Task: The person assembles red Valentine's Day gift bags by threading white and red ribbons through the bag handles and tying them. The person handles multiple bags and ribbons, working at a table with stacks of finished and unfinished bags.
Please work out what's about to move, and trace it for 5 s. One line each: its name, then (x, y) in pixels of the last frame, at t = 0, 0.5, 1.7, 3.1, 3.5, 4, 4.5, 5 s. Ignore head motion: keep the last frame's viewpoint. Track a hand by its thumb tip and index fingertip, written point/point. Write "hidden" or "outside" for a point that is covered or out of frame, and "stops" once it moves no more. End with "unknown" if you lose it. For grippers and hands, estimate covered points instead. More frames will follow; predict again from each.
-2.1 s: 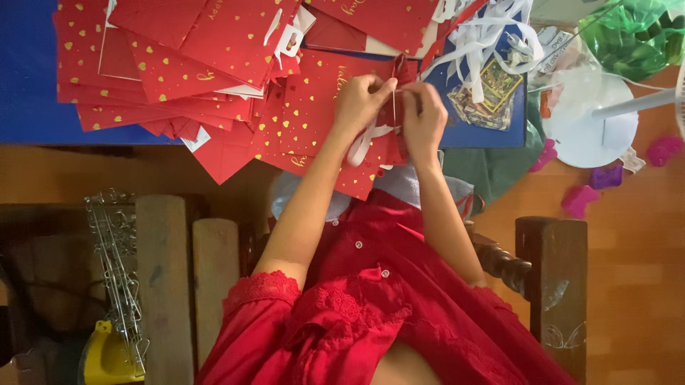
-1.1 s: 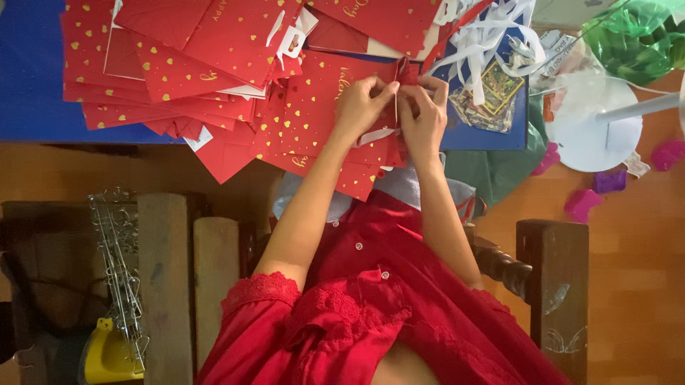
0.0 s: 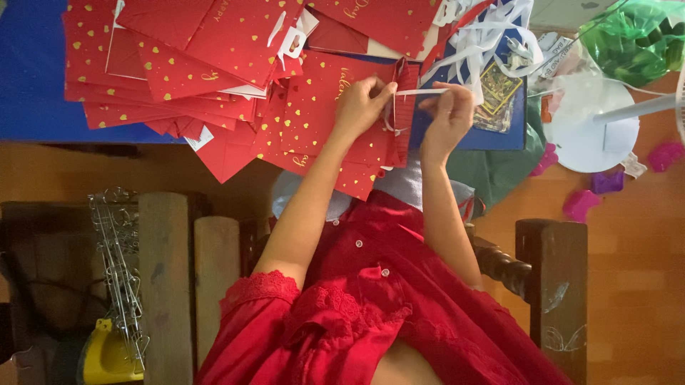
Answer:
red Valentine's gift bag: (338, 108) (335, 110) (349, 111) (391, 65) (266, 51) (214, 36) stops
white ribbon: (412, 93) (403, 101) (388, 104) (468, 65) (330, 20) (273, 34) stops
red Valentine's gift bag: (316, 165) (316, 165) (316, 165) (316, 165) (316, 165) (329, 132) (329, 108) (330, 102)
left hand: (396, 84)/(385, 97) (390, 86)/(384, 95) (361, 90)/(352, 106) (377, 97)/(382, 104) (341, 96)/(343, 102) (383, 177)/(371, 126) (392, 139)/(382, 99) (413, 134)/(393, 85)
right hand: (448, 90)/(443, 87) (445, 91)/(442, 87) (417, 129)/(415, 111) (466, 101)/(486, 76) (352, 55)/(354, 30) (412, 91)/(404, 82) (403, 60)/(408, 37) (399, 62)/(410, 26)

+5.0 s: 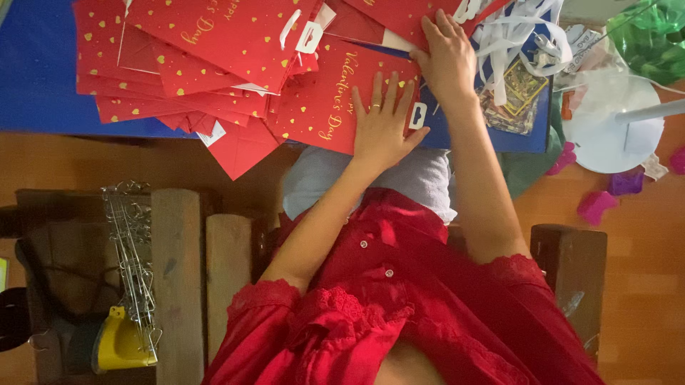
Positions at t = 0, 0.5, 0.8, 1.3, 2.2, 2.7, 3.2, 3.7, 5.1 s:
red Valentine's gift bag: (407, 15) (401, 13) (428, 33) (394, 80) (379, 74) (376, 76) (379, 79) (376, 82) (375, 83)
white ribbon: hidden hidden hidden hidden hidden (467, 99) (443, 84) (402, 106) (404, 106)
red Valentine's gift bag: (342, 96) (319, 130) stops
left hand: (427, 131)/(408, 80) (428, 130)/(409, 74) (417, 115)/(395, 75) (407, 98)/(408, 88) (390, 94)/(385, 93) (397, 98)/(391, 94) (405, 97)/(393, 107) (400, 112)/(392, 112) (404, 109)/(392, 109)
right hand: (415, 54)/(428, 16) (449, 38)/(440, 26) (492, 62)/(479, 48) (418, 136)/(415, 132) (450, 77)/(445, 60) (475, 74)/(474, 69) (437, 86)/(440, 81) (410, 113)/(413, 109) (412, 113)/(413, 106)

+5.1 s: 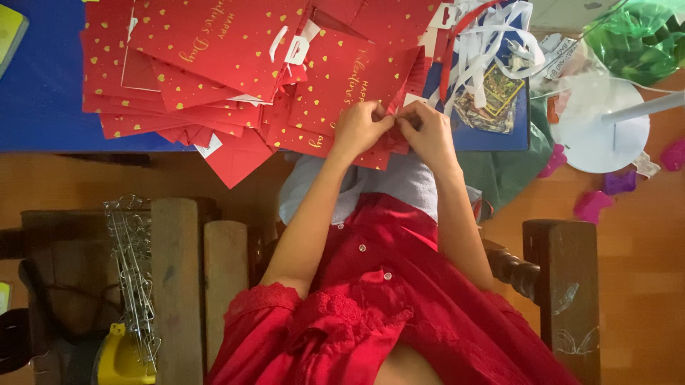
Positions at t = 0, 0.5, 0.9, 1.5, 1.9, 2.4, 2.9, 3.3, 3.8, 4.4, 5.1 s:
white ribbon: (394, 114) (393, 114) (398, 112) (389, 109) (382, 103) (363, 97) (391, 110) (381, 104) (386, 107) (383, 106) (371, 110)
left hand: (394, 118)/(383, 119) (395, 118)/(386, 116) (397, 112)/(392, 107) (381, 103)/(380, 102) (385, 96)/(380, 98) (352, 87)/(363, 90) (390, 105)/(386, 115) (384, 103)/(375, 104) (392, 109)/(387, 112) (385, 108)/(381, 107) (357, 95)/(363, 98)

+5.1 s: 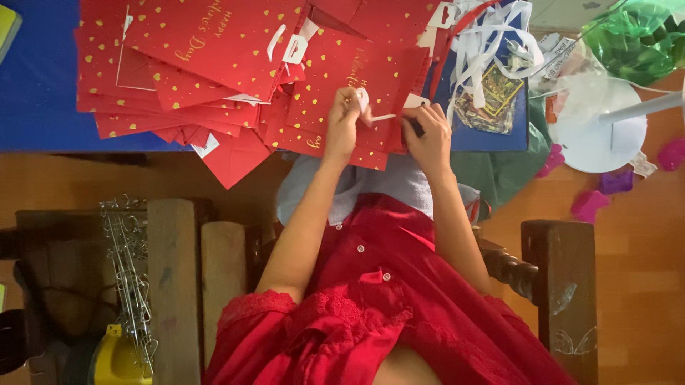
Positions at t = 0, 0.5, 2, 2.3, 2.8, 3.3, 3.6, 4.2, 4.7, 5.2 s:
red Valentine's gift bag: (355, 86) (357, 86) (360, 89) (359, 90) (359, 88) (367, 92) (364, 109) stops
white ribbon: (369, 109) (381, 119) (392, 139) (414, 145) (407, 146) (393, 154) (394, 157) (394, 167) stops
left hand: (356, 94)/(362, 98) (382, 104)/(382, 109) (389, 131)/(389, 132) (409, 164)/(416, 156) (413, 143)/(415, 128) (397, 92)/(402, 83) (397, 87)/(395, 86) (404, 103)/(402, 104) (406, 98)/(406, 99) (410, 95)/(405, 98)
right hand: (404, 121)/(405, 115) (407, 116)/(408, 109) (409, 98)/(417, 97) (409, 99)/(417, 97) (408, 100)/(417, 99) (415, 108)/(417, 109) (419, 110)/(415, 105) (417, 108)/(417, 91) (434, 103)/(418, 96) (422, 101)/(417, 97)

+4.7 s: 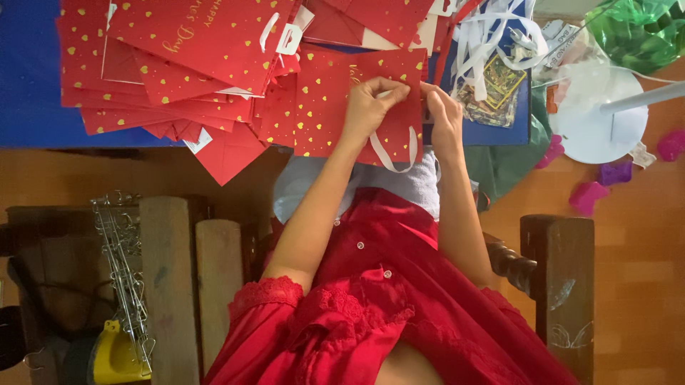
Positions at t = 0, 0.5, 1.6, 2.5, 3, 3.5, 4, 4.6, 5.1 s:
white ribbon: (391, 160) (391, 159) (394, 153) (409, 102) (415, 97) (420, 85) (420, 85) (420, 90) (417, 74)
left hand: (405, 89)/(404, 90) (409, 86)/(404, 90) (413, 91)/(394, 94) (413, 92)/(394, 96) (411, 93)/(395, 94) (412, 92)/(394, 95) (411, 91)/(395, 96) (411, 92)/(396, 95) (404, 91)/(393, 102)
right hand: (433, 95)/(417, 87) (421, 93)/(416, 88) (415, 98)/(414, 88) (437, 84)/(435, 79) (414, 99)/(413, 91) (432, 88)/(436, 77) (430, 87)/(427, 85) (425, 90)/(422, 90) (430, 92)/(442, 63)

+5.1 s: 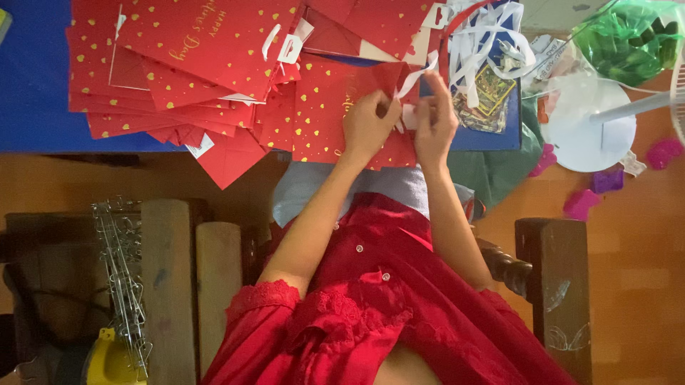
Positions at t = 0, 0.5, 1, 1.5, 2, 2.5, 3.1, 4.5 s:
red Valentine's gift bag: (355, 112) (350, 115) (358, 113) (359, 126) (365, 123) (404, 75) (345, 103) (345, 114)
white ribbon: (412, 83) (424, 92) (392, 102) (391, 115) (425, 131) (463, 86) hidden hidden
left hand: (400, 100)/(389, 111) (400, 103)/(387, 110) (386, 95)/(369, 112) (386, 106)/(368, 118) (412, 130)/(401, 128) (408, 110)/(406, 106) (404, 128)/(387, 108) (398, 146)/(386, 125)
right hand: (425, 101)/(436, 73) (414, 110)/(405, 89) (394, 131)/(382, 131) (434, 129)/(443, 107) (438, 133)/(442, 126) (442, 121)/(445, 107) (397, 146)/(397, 138) (441, 139)/(446, 137)

